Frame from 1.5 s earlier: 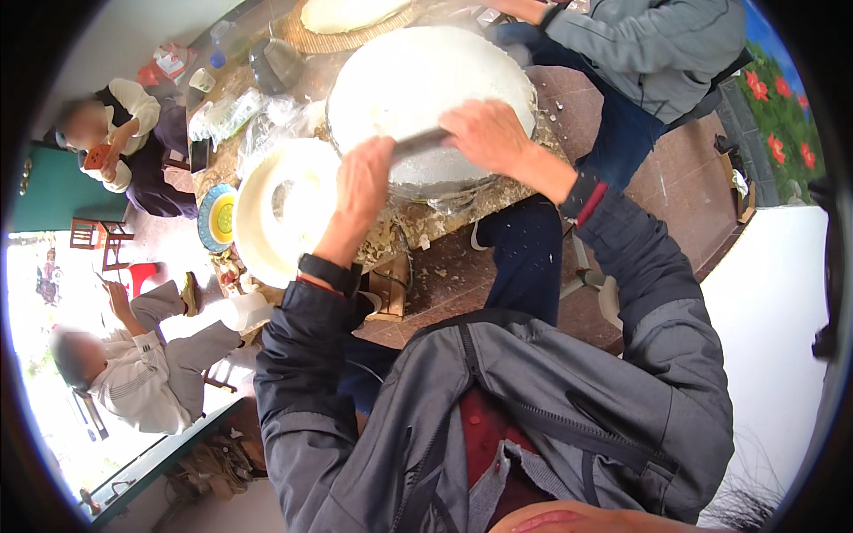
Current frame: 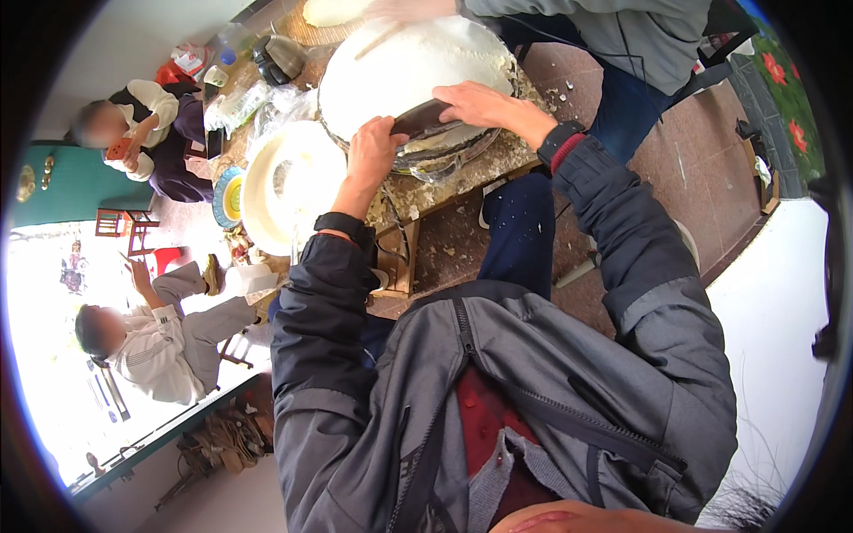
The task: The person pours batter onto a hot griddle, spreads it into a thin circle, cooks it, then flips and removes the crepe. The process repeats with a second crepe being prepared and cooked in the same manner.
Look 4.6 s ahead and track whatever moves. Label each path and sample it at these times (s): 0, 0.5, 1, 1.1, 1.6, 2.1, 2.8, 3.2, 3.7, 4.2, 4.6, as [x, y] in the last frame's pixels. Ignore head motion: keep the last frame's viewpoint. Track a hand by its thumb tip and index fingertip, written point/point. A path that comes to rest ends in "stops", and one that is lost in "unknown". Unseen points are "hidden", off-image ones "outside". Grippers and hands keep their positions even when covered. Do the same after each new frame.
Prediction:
dark half-moon batter scraper: [421, 120] [433, 48] [390, 91] [370, 54] [386, 71] [432, 98] [447, 122] [419, 115] [409, 140] [393, 78] [376, 103]
left hand: [404, 136]/[389, 134] [405, 57]/[398, 58] [363, 95]/[363, 98] [348, 67]/[348, 72] [357, 81]/[360, 81] [410, 111]/[400, 104] [422, 130]/[416, 120] [390, 121]/[387, 111] [382, 139]/[380, 141] [373, 73]/[373, 70] [355, 113]/[349, 108]
right hand: [441, 116]/[447, 101] [452, 50]/[451, 45] [413, 79]/[415, 83] [395, 41]/[390, 44] [411, 65]/[410, 57] [455, 99]/[456, 85] [468, 128]/[475, 114] [444, 116]/[446, 105] [433, 129]/[431, 123] [418, 85]/[426, 79] [399, 102]/[404, 91]

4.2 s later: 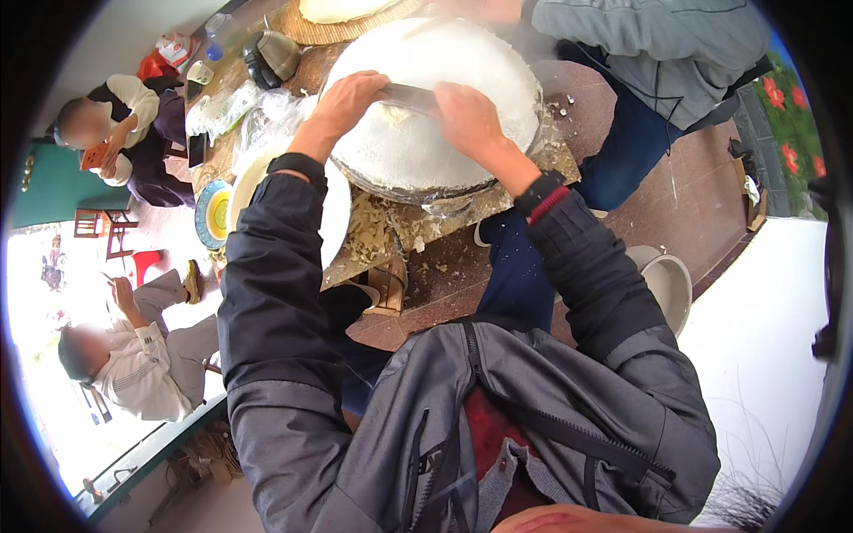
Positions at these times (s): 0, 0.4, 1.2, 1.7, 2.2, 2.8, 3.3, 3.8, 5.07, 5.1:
dark half-moon batter scraper: [408, 97] [386, 124] [453, 118] [393, 111] [370, 63] [387, 114] [400, 140] [413, 151] [466, 77] [472, 70]
left hand: [384, 90]/[385, 86] [362, 134]/[354, 127] [422, 118]/[414, 118] [371, 116]/[366, 115] [351, 70]/[342, 72] [367, 129]/[351, 128] [381, 154]/[366, 154] [391, 167]/[377, 161] [431, 82]/[432, 83] [438, 71]/[441, 73]
right hand: [435, 108]/[445, 102] [412, 126]/[419, 112] [479, 123]/[482, 109] [427, 111]/[422, 108] [395, 56]/[393, 45] [407, 111]/[408, 93] [426, 136]/[426, 118] [440, 152]/[438, 134] [497, 101]/[501, 96] [501, 90]/[505, 86]

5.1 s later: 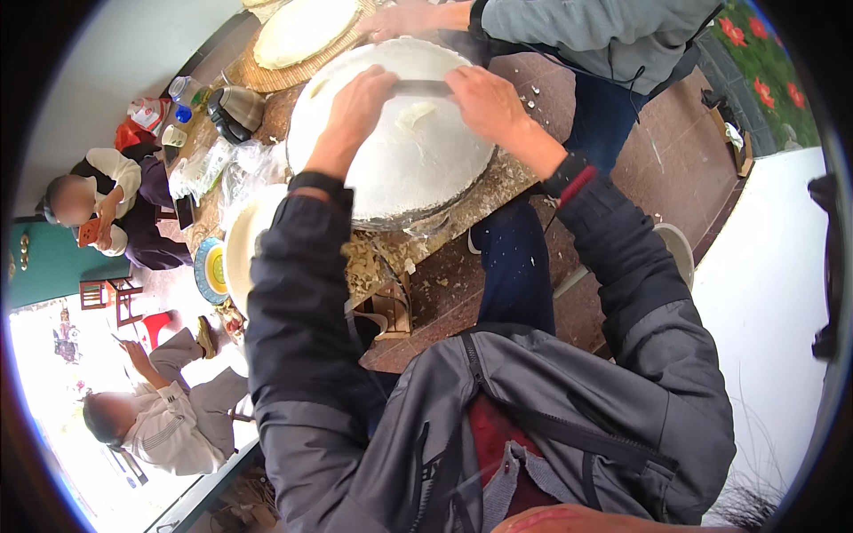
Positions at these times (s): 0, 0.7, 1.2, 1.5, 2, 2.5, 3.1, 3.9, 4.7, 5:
dark half-moon batter scraper: [421, 88] [383, 143] [389, 178] [403, 185] [341, 99] [333, 133] [325, 93] [377, 156] [427, 157] [411, 163]
left hand: [390, 96]/[393, 97] [354, 143]/[356, 139] [367, 186]/[354, 188] [382, 194]/[367, 192] [320, 117]/[313, 110] [306, 133]/[310, 135] [307, 103]/[302, 97] [354, 171]/[342, 169] [399, 162]/[391, 160] [390, 172]/[381, 164]
right hand: [453, 101]/[457, 95] [410, 151]/[422, 141] [415, 181]/[425, 168] [431, 190]/[440, 176] [379, 94]/[379, 89] [365, 124]/[365, 126] [350, 89]/[356, 81] [401, 153]/[408, 140] [457, 160]/[458, 146] [442, 159]/[443, 143]

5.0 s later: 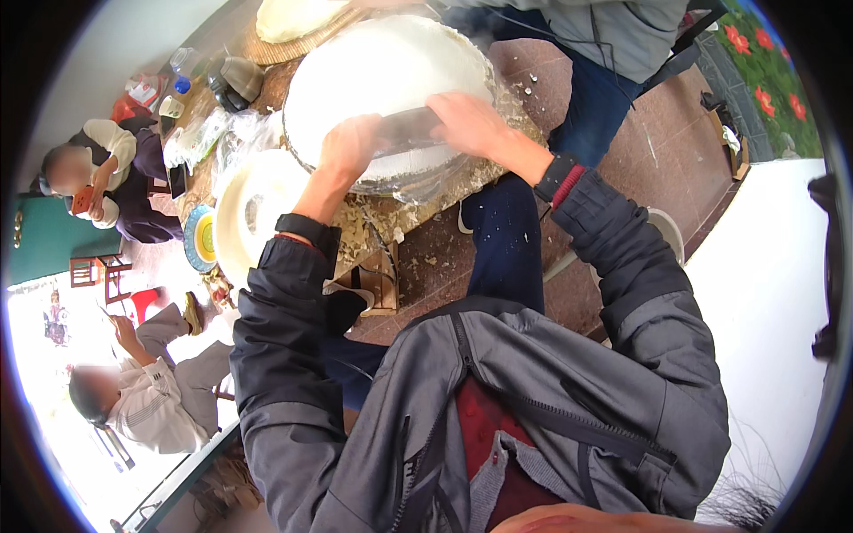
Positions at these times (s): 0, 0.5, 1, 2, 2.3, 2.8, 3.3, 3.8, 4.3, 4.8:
dark half-moon batter scraper: [405, 131] [357, 76] [345, 31] [375, 138] [373, 143] [382, 116] [353, 228] [420, 139] [437, 187] [477, 168]
left hand: [385, 139]/[376, 131] [348, 88]/[334, 79] [330, 47]/[318, 47] [352, 143]/[343, 137] [348, 143]/[342, 138] [352, 118]/[345, 115] [314, 223]/[308, 221] [372, 169]/[371, 146] [397, 193]/[407, 180] [380, 307]/[372, 251]
right hand: [436, 127]/[438, 113] [385, 69]/[381, 52] [363, 27]/[361, 16] [396, 142]/[410, 131] [394, 156]/[411, 145] [409, 119]/[417, 108] [382, 231]/[389, 211] [448, 152]/[442, 147] [471, 191]/[452, 180] [507, 177]/[487, 160]

